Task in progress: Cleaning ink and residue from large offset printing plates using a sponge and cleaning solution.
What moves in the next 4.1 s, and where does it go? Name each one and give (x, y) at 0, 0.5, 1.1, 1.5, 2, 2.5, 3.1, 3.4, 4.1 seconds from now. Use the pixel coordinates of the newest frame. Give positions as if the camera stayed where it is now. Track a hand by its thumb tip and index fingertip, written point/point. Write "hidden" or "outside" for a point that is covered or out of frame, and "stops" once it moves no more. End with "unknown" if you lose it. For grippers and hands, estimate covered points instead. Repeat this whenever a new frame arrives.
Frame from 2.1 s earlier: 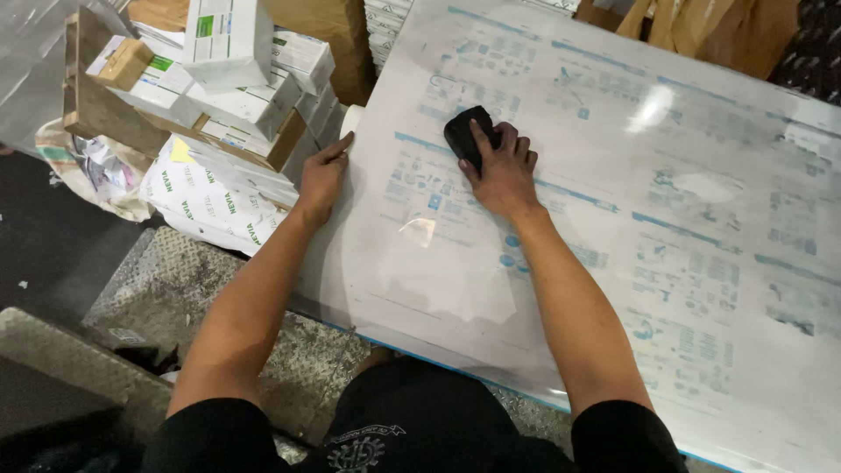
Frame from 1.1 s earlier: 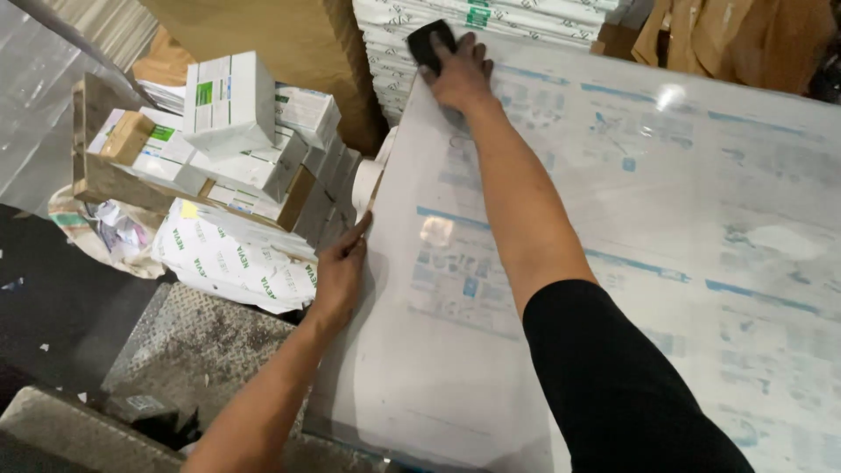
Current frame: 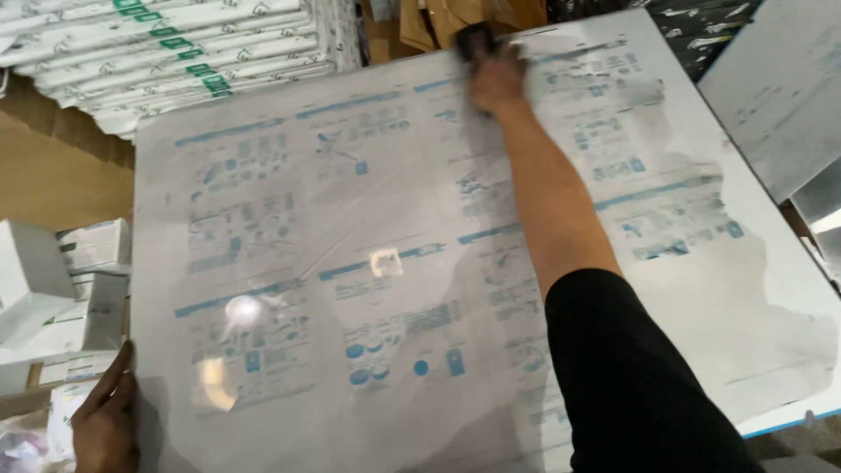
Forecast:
black sponge: (477, 43) (559, 50) (578, 47) (338, 105) (455, 81) (581, 130) (541, 231) (650, 261) (710, 356)
large printing plate with blue images: (447, 256) (464, 263) (462, 263) (474, 252) (476, 268) (461, 263) (470, 286) (473, 297) (469, 306)
left hand: (127, 384)/(124, 357) (148, 367)/(145, 342) (147, 380)/(143, 352) (150, 349)/(152, 327) (152, 362)/(155, 330) (153, 358)/(155, 329) (161, 360)/(167, 329) (165, 372)/(171, 340) (180, 362)/(184, 327)
right hand: (477, 81)/(481, 61) (550, 76)/(558, 44) (560, 67)/(581, 43) (349, 125)/(334, 99) (449, 110)/(458, 77) (583, 151)/(591, 119) (549, 269)/(545, 227) (629, 288)/(658, 252) (682, 383)/(717, 352)

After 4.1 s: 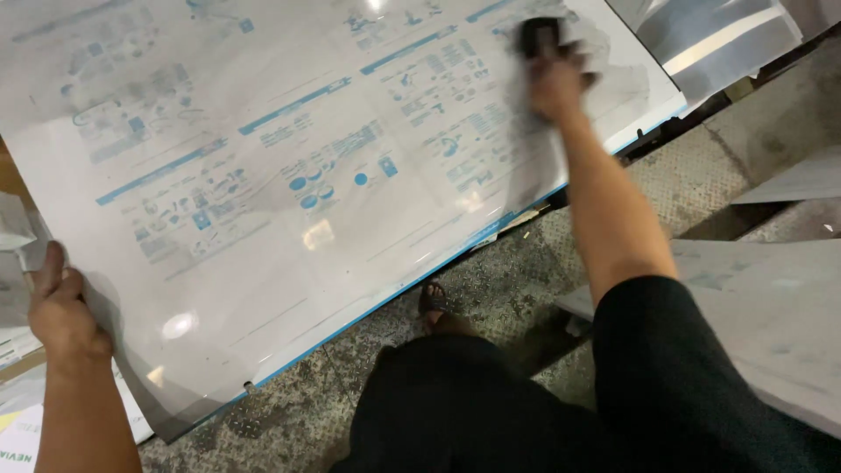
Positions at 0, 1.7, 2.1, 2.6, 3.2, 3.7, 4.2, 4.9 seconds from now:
black sponge: (540, 39) (196, 375) (504, 36) (278, 79) (50, 206) (90, 208) (191, 240) (247, 172)
large printing plate with blue images: (348, 112) (386, 148) (365, 135) (369, 107) (320, 139) (275, 168) (310, 144) (346, 132)
left hand: (78, 272)/(60, 243) (83, 286)/(84, 286) (92, 303)/(70, 279) (113, 309)/(93, 288) (113, 338)/(91, 316) (100, 345)/(79, 323) (104, 350)/(82, 327) (108, 336)/(89, 311)
right hand: (531, 76)/(543, 34) (241, 396)/(187, 379) (479, 69)/(491, 26) (323, 103)/(293, 79) (101, 208)/(48, 205) (113, 188)/(74, 195) (219, 214)/(179, 231) (294, 179)/(249, 177)

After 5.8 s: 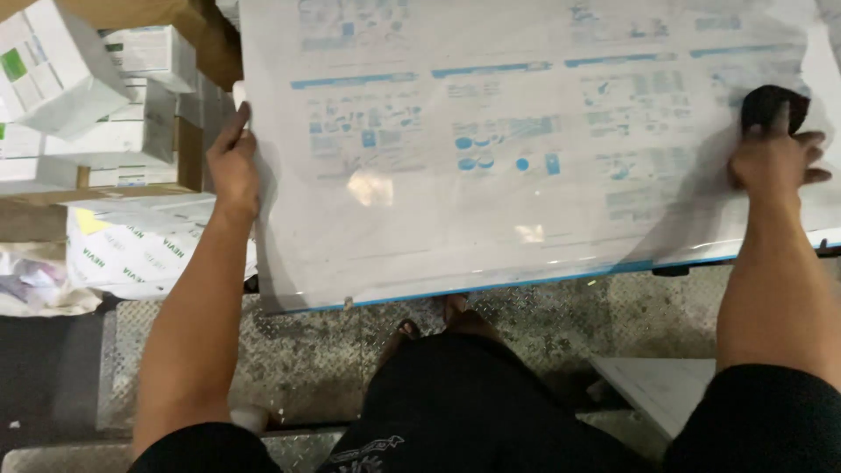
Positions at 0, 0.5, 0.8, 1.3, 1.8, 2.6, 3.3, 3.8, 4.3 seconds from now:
black sponge: (773, 113) (509, 176) (734, 164) (705, 173) (690, 181) (780, 186) (814, 188) (836, 184) outside
large printing plate with blue images: (552, 105) (526, 127) (517, 141) (508, 114) (616, 105) (654, 154) (743, 136) (799, 159) (796, 187)
left hand: (243, 140)/(241, 114) (270, 114)/(269, 86) (271, 117)/(266, 87) (272, 94)/(270, 67) (592, 318)/(589, 309) (648, 305)/(636, 293) (735, 276)/(731, 273) (774, 266)/(773, 267) (780, 261)/(781, 264)
right hand: (706, 129)/(735, 96) (522, 208)/(502, 179) (700, 188)/(742, 160) (673, 197)/(705, 163) (674, 220)/(689, 177) (774, 217)/(776, 177) (831, 196)/(811, 179) outside outside

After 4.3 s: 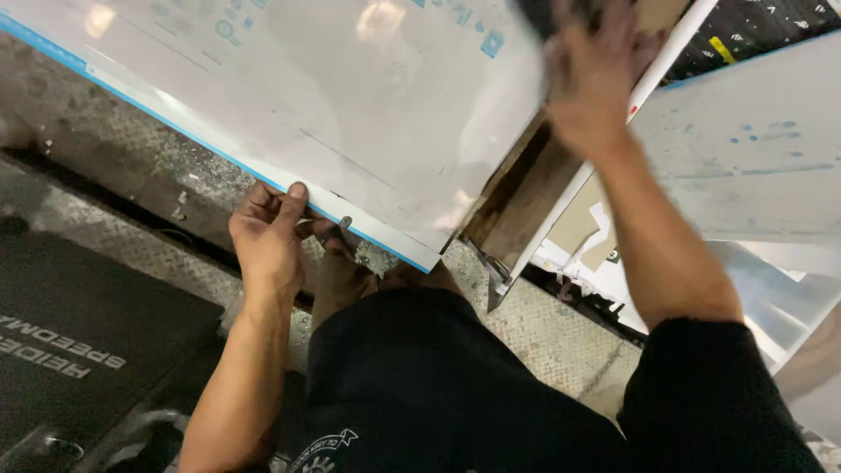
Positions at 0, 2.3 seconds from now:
black sponge: (545, 13) outside
large printing plate with blue images: (302, 66) outside
left hand: (300, 183)/(304, 188) (337, 208)/(341, 210)
right hand: (554, 68)/(554, 21) outside

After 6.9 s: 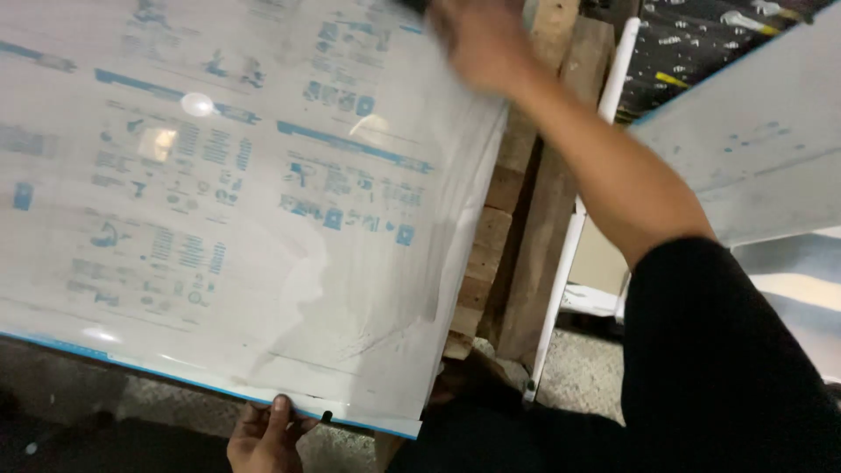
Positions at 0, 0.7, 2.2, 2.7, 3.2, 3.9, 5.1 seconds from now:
black sponge: hidden (415, 85) (298, 382) (368, 157) outside (417, 142) (328, 465)
large printing plate with blue images: (210, 151) (201, 199) (224, 271) (221, 204) (208, 195) (346, 255) outside
left hand: (278, 403)/(278, 395) (267, 397)/(268, 391) (264, 417)/(269, 413) (290, 394)/(296, 393) (283, 378)/(290, 376) (294, 369)/(301, 366) outside

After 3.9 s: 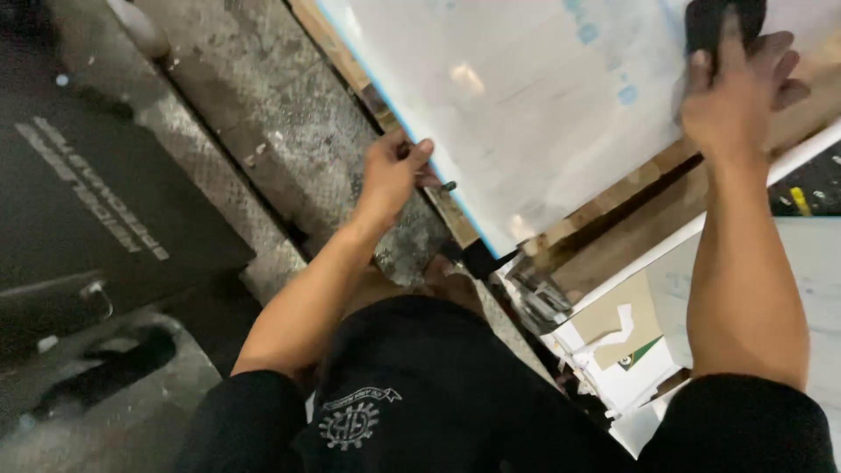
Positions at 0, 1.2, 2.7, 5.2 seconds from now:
black sponge: (724, 26) (381, 240) hidden (504, 266)
large printing plate with blue images: (565, 79) (624, 368) stops
left hand: (429, 142)/(431, 146) (359, 265)/(347, 226) (445, 198)/(445, 181) unknown
right hand: (683, 71)/(706, 25) (406, 263)/(432, 196) (486, 242)/(502, 247) (490, 271)/(516, 277)

